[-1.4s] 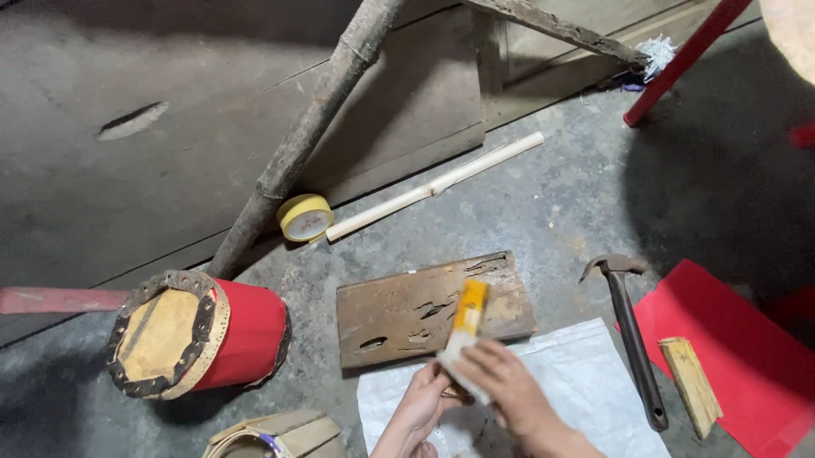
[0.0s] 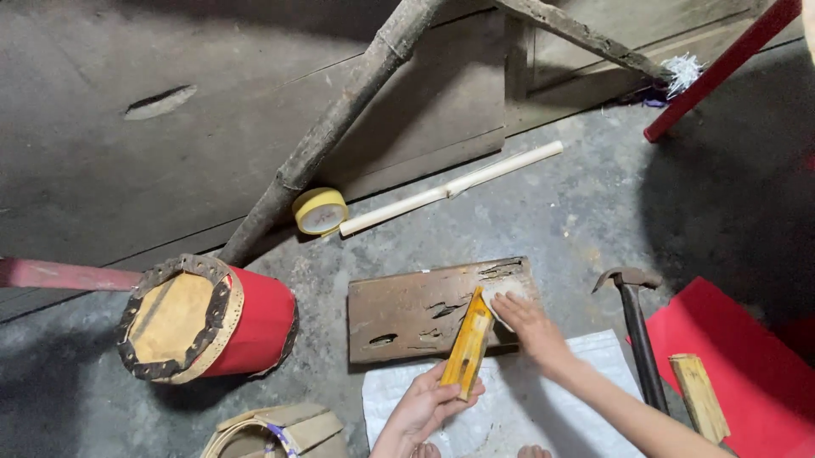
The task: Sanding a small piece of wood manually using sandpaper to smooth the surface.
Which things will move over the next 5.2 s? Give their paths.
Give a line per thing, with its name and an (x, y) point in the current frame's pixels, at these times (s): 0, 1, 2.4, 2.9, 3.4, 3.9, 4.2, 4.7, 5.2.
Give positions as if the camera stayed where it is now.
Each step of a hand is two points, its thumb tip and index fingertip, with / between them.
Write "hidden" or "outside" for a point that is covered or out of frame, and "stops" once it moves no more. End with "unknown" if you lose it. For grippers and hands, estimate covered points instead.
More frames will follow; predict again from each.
pale gray sandpaper pad: (507, 302) (477, 314) (479, 311) (462, 344) (453, 374) (461, 355) (454, 362) (465, 349) (487, 325)
left hand: (461, 387)/(465, 361) (458, 392)/(466, 363) (431, 360)/(451, 362) (432, 367)/(449, 369) (432, 367)/(448, 366) (437, 366)/(450, 366) (431, 366)/(445, 365) (437, 366)/(454, 366) (437, 366)/(456, 367)
right hand: (532, 337)/(491, 302) (485, 339)/(475, 319) (478, 316)/(473, 302) (484, 381)/(462, 363) (467, 403)/(438, 390) (464, 392)/(451, 367) (462, 401)/(437, 375) (470, 397)/(456, 368) (489, 365)/(476, 340)

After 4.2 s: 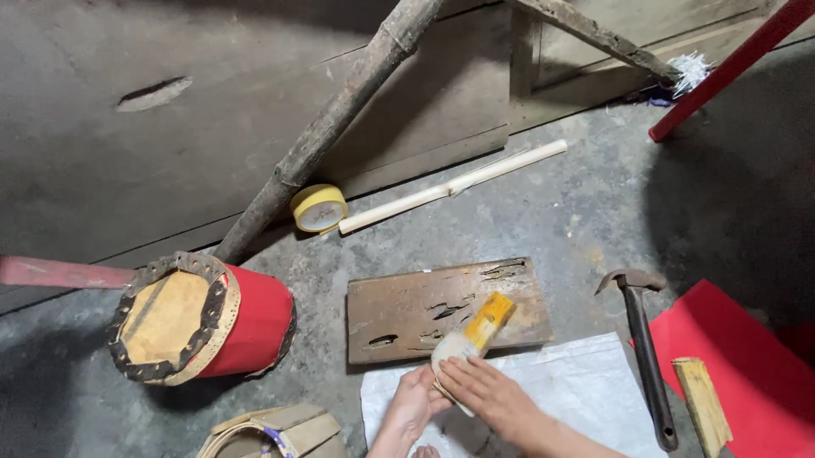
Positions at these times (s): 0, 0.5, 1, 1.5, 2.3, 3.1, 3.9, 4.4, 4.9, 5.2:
small yellow wood slat with a knot: (474, 341) (477, 345) (476, 347) (475, 349) (472, 337) (466, 344) (470, 344) (469, 333) (466, 330) (458, 329)
pale gray sandpaper pad: (456, 365) (467, 351) (490, 327) (509, 306) (462, 352) (523, 295) (489, 309) (457, 344) (464, 315) (479, 298)
left hand: (432, 368)/(446, 367) (439, 368)/(455, 368) (439, 368)/(458, 370) (440, 367)/(458, 367) (436, 366)/(452, 364) (458, 376)/(456, 361) (447, 368)/(461, 369) (443, 370)/(444, 374) (446, 354)/(453, 359) (437, 350)/(453, 345)
right hand: (464, 404)/(439, 378) (471, 400)/(458, 371) (492, 368)/(478, 342) (528, 339)/(491, 315) (476, 396)/(457, 373) (543, 326)/(526, 284) (496, 339)/(481, 315) (480, 378)/(453, 360) (466, 342)/(449, 327) (473, 298)/(474, 298)

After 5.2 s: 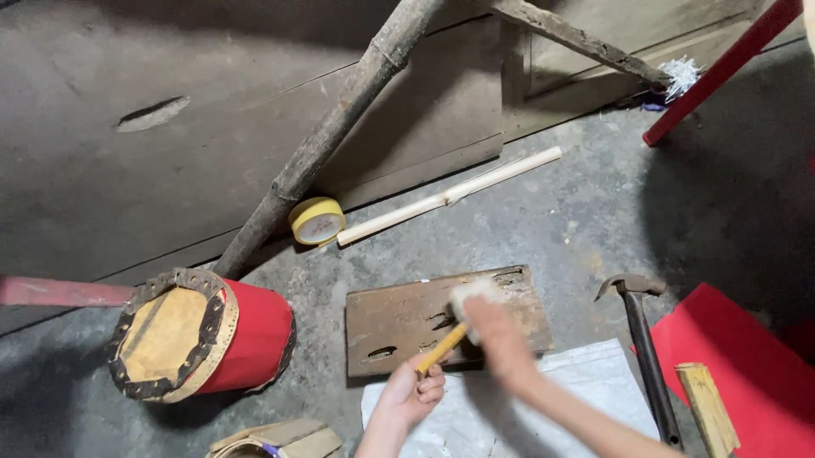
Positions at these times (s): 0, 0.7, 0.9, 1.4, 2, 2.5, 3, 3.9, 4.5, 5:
small yellow wood slat with a knot: (456, 335) (449, 311) (449, 316) (450, 314) (446, 317) (449, 321) (456, 317) (457, 314) stops
pale gray sandpaper pad: (476, 304) (443, 316) (483, 284) (421, 347) (465, 317) (464, 296) (428, 337) (453, 312) (487, 285) (436, 332)
left hand: (436, 356)/(452, 351) (423, 338)/(416, 352) (425, 343)/(445, 336) (426, 346)/(423, 347) (427, 346)/(434, 341) (429, 347)/(446, 341) (428, 340)/(421, 354) (433, 344)/(428, 351) (435, 348)/(451, 339) (430, 349)/(428, 351)
right hand: (470, 304)/(471, 304) (455, 345)/(438, 320) (504, 320)/(473, 280) (454, 367)/(408, 354) (476, 340)/(459, 317) (475, 319)/(457, 296) (444, 371)/(417, 345) (466, 341)/(445, 318) (508, 321)/(475, 284) (476, 368)/(426, 341)

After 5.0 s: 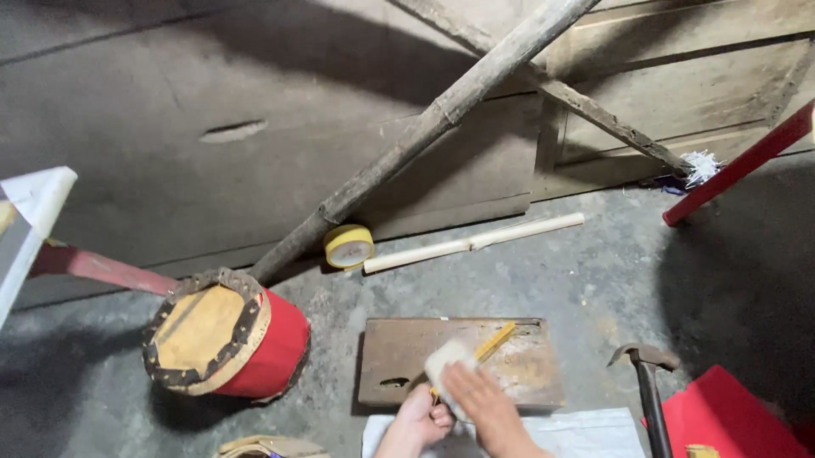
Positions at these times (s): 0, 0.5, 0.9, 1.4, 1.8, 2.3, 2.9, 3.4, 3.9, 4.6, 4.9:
small yellow wood slat with a knot: (478, 356) (470, 363) (467, 365) (471, 370) (466, 368) (476, 359) (484, 374) (476, 377) stops
pale gray sandpaper pad: (452, 370) (466, 353) (477, 347) (502, 338) (486, 345) (447, 380) (467, 376) (473, 363) (508, 348) (479, 358) (510, 346)
left hand: (442, 388)/(440, 390) (448, 391)/(443, 393) (450, 390)/(463, 388) (454, 396)/(471, 390) (452, 392)/(466, 390) (451, 395)/(444, 396) (436, 361)/(463, 364) (439, 379)/(462, 378) (444, 377)/(470, 376) (442, 382)/(459, 377) (444, 384)/(468, 383)
right hand: (487, 413)/(443, 377) (481, 381)/(459, 356) (490, 376)/(470, 352) (526, 381)/(495, 337) (495, 373)/(477, 349) (460, 408)/(442, 392) (470, 404)/(456, 379) (480, 400)/(463, 377) (504, 377)/(493, 351) (481, 398)/(463, 371) (495, 369)/(489, 357)

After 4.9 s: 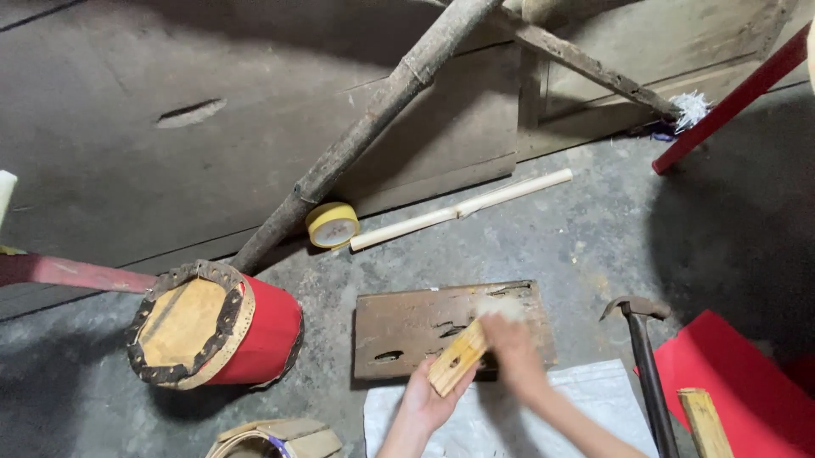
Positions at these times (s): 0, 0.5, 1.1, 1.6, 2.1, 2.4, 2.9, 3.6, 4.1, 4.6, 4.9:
small yellow wood slat with a knot: (467, 349) (470, 340) (471, 345) (466, 348) (475, 333) (475, 333) (472, 344) (476, 342) (475, 348) (481, 337) (478, 339)
pale gray sandpaper pad: (500, 313) (444, 355) (462, 343) (479, 330) (454, 353) (454, 350) (488, 310) (470, 343) (510, 316) (457, 344) (464, 333)
right hand: (487, 337)/(481, 326) (454, 401)/(429, 379) (467, 399)/(448, 362) (482, 367)/(468, 346) (471, 403)/(434, 375) (474, 400)/(435, 371) (489, 341)/(471, 319) (477, 385)/(460, 363) (503, 347)/(489, 325) (473, 389)/(445, 369) (481, 369)/(451, 351)

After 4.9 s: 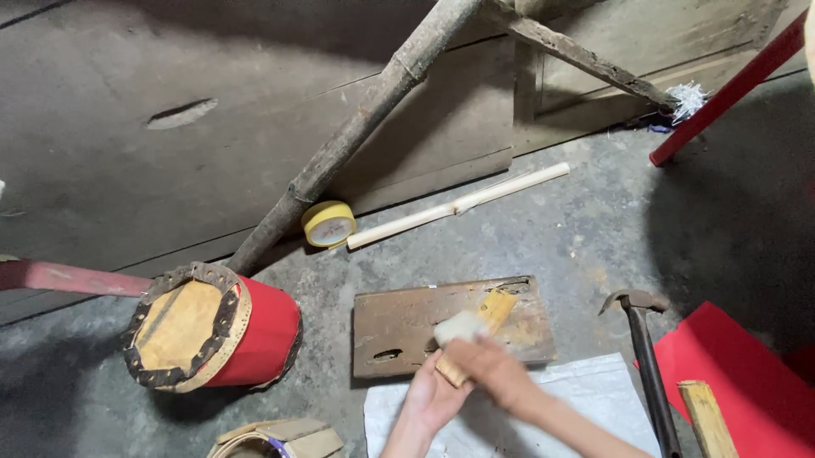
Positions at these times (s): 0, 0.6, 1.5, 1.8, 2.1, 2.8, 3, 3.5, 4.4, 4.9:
pale gray sandpaper pad: (461, 331) (511, 297) (458, 365) (457, 367) (475, 341) (490, 328) (502, 308) (517, 296) (482, 312) (520, 299)
left hand: (443, 350)/(457, 347) (445, 351)/(467, 345) (445, 354)/(467, 354) (438, 352)/(465, 353) (442, 352)/(461, 350) (444, 357)/(468, 350) (446, 358)/(469, 354) (463, 366)/(467, 350) stops
right hand: (479, 366)/(448, 348) (502, 324)/(485, 304) (479, 413)/(438, 395) (470, 413)/(438, 396) (475, 382)/(459, 363) (478, 362)/(465, 340) (495, 344)/(479, 321) (520, 333)/(490, 299) (487, 341)/(465, 317) (533, 331)/(501, 298)

